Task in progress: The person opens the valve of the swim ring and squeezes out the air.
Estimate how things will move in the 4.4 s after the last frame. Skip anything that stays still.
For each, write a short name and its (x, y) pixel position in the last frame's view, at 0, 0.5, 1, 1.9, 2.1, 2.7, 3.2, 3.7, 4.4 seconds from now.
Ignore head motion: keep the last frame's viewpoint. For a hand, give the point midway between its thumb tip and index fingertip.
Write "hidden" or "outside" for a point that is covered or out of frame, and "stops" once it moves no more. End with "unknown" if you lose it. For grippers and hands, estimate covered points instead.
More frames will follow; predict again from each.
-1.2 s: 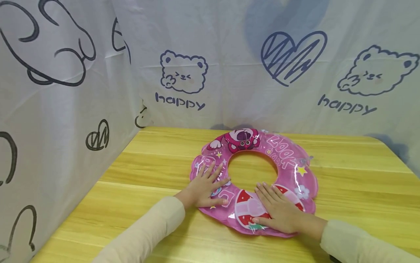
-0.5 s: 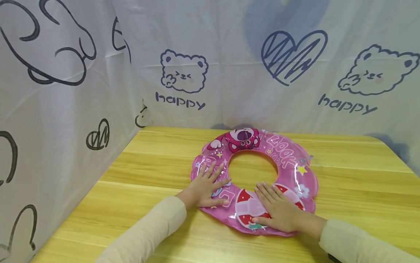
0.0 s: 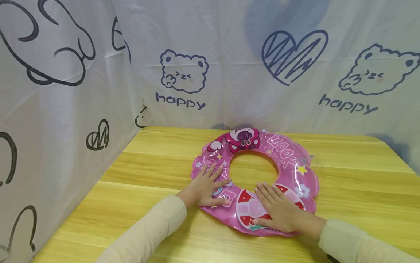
pink inflatable swim ring: (255, 181) (255, 181) (254, 184) (254, 184) (254, 183) (253, 184) (249, 187) stops
right hand: (251, 200) (250, 201) (251, 202) (251, 202) (252, 202) (254, 201) (260, 197) (264, 192) (248, 203)

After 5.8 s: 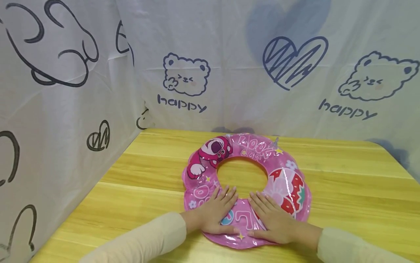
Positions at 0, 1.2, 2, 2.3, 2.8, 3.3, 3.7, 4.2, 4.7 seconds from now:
right hand: (245, 210) (251, 211) (254, 211) (254, 211) (254, 211) (254, 211) (254, 211) (253, 204) (244, 209)

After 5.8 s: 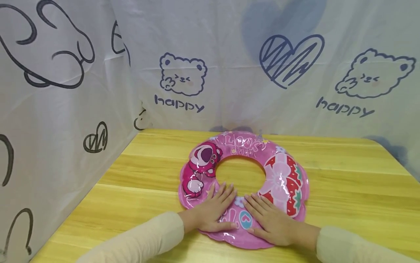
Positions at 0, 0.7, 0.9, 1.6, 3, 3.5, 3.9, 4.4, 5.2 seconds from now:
left hand: (234, 203) (225, 203) (223, 202) (224, 206) (228, 208) unknown
right hand: (242, 209) (246, 212) (249, 212) (251, 211) (252, 204) (253, 206) (254, 205) (256, 188) (268, 167)

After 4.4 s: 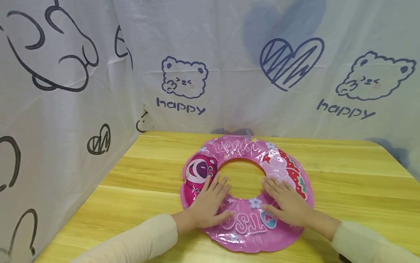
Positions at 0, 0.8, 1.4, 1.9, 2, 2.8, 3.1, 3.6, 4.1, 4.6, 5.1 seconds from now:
pink inflatable swim ring: (246, 192) (245, 191) (245, 189) (244, 187) (244, 186) (244, 182) (244, 182) (244, 182) (244, 182) (243, 184) (244, 186)
left hand: (229, 193) (210, 171) unknown
right hand: (257, 190) (269, 169) (269, 172) (268, 172) stops

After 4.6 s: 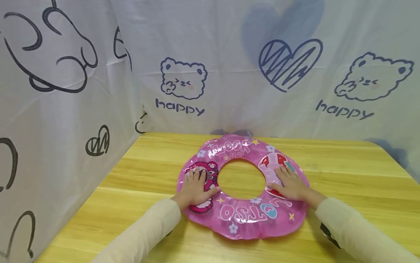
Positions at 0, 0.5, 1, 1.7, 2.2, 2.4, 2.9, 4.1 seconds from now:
left hand: (210, 176) (213, 175) (228, 191) (233, 204) (233, 208) (234, 209) (234, 210) (226, 203)
right hand: (268, 174) (259, 179) (248, 192) (245, 207) (244, 209) (244, 211) (244, 211) (259, 200)

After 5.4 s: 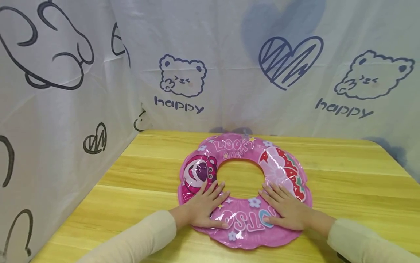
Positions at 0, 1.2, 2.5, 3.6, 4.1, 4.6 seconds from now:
pink inflatable swim ring: (244, 189) (244, 189) (242, 185) (242, 180) (242, 182) (243, 185)
right hand: (258, 201) (262, 186) (267, 174) stops

